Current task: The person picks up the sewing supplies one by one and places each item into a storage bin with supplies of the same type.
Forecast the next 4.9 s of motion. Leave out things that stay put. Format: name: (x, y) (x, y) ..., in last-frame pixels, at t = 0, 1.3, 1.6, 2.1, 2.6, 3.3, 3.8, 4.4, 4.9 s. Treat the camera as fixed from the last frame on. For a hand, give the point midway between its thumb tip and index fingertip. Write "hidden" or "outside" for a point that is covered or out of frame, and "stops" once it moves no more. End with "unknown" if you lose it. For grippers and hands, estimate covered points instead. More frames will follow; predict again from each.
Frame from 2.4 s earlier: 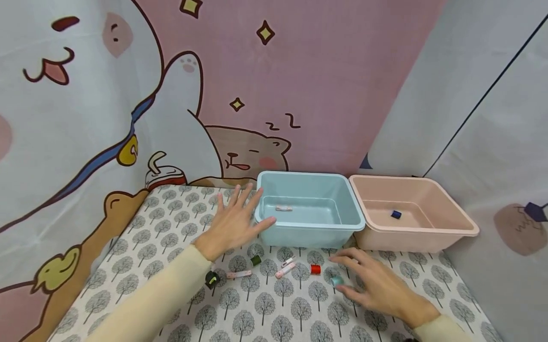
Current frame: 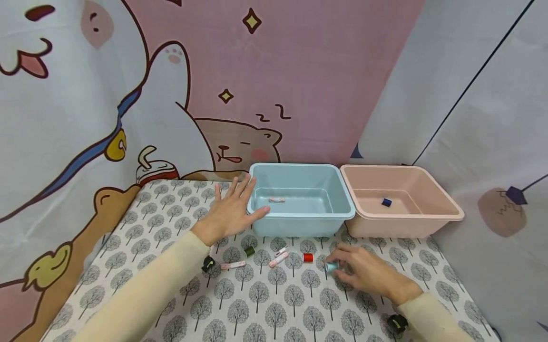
light blue thread spool: (331, 267) (348, 228) (359, 212) (368, 189) (376, 176) (376, 168) (378, 169) hidden hidden
right hand: (336, 270) (352, 231) (360, 215) (380, 191) (382, 178) (382, 170) (384, 171) (381, 172) (377, 176)

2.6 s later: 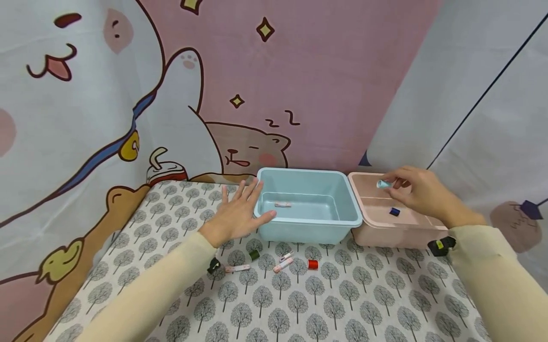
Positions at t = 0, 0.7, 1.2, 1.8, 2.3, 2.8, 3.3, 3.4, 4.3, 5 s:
right hand: (390, 186) (390, 178) (392, 179) (389, 180) (385, 184) (383, 195) (366, 201) (365, 203) (353, 220) (338, 241)

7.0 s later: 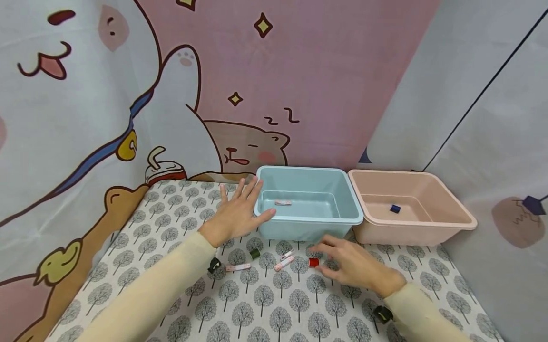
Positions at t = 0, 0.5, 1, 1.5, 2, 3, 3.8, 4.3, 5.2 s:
red thread spool: (314, 262) (314, 262) (314, 262) (314, 263) (316, 263) (324, 257) (338, 244) (346, 233) (366, 202)
right hand: (319, 262) (314, 266) (313, 269) (314, 269) (316, 269) (324, 263) (338, 249) (346, 238) (368, 207)

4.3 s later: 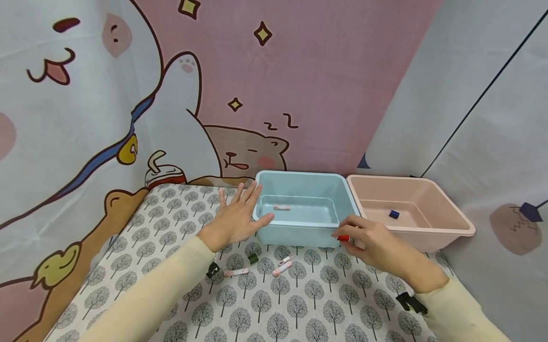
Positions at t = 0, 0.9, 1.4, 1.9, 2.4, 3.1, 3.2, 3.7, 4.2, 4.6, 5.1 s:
red thread spool: (343, 237) (363, 206) (375, 192) (379, 183) (384, 180) (388, 180) (388, 180) (384, 221) stops
right hand: (344, 242) (366, 212) (381, 195) (384, 186) (388, 181) (392, 180) (393, 181) (392, 183) (387, 185) (382, 189) (373, 196)

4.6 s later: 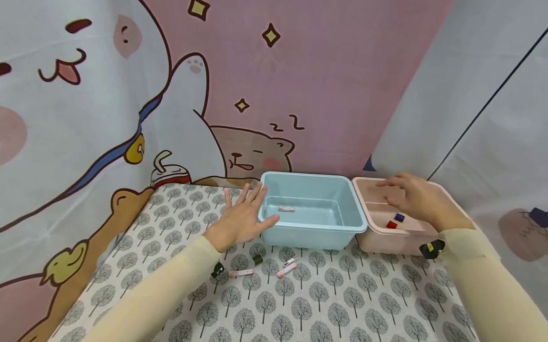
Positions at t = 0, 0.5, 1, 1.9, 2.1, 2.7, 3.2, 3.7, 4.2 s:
right hand: (388, 191) (379, 198) (364, 212) (334, 243) (327, 249) (309, 263) (297, 272) (292, 276) (290, 279)

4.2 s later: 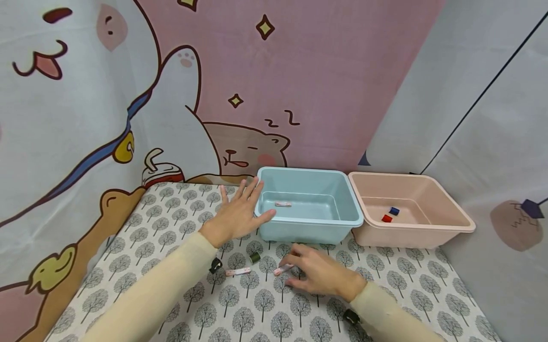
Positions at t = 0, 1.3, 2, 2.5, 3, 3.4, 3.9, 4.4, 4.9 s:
pink and white needle tube: (284, 268) (283, 275) (286, 265) (289, 254) (293, 238) (301, 221) (306, 205) (309, 188) (310, 176)
right hand: (288, 277) (288, 278) (291, 270) (293, 258) (298, 243) (306, 226) (312, 209) (313, 191) (314, 178)

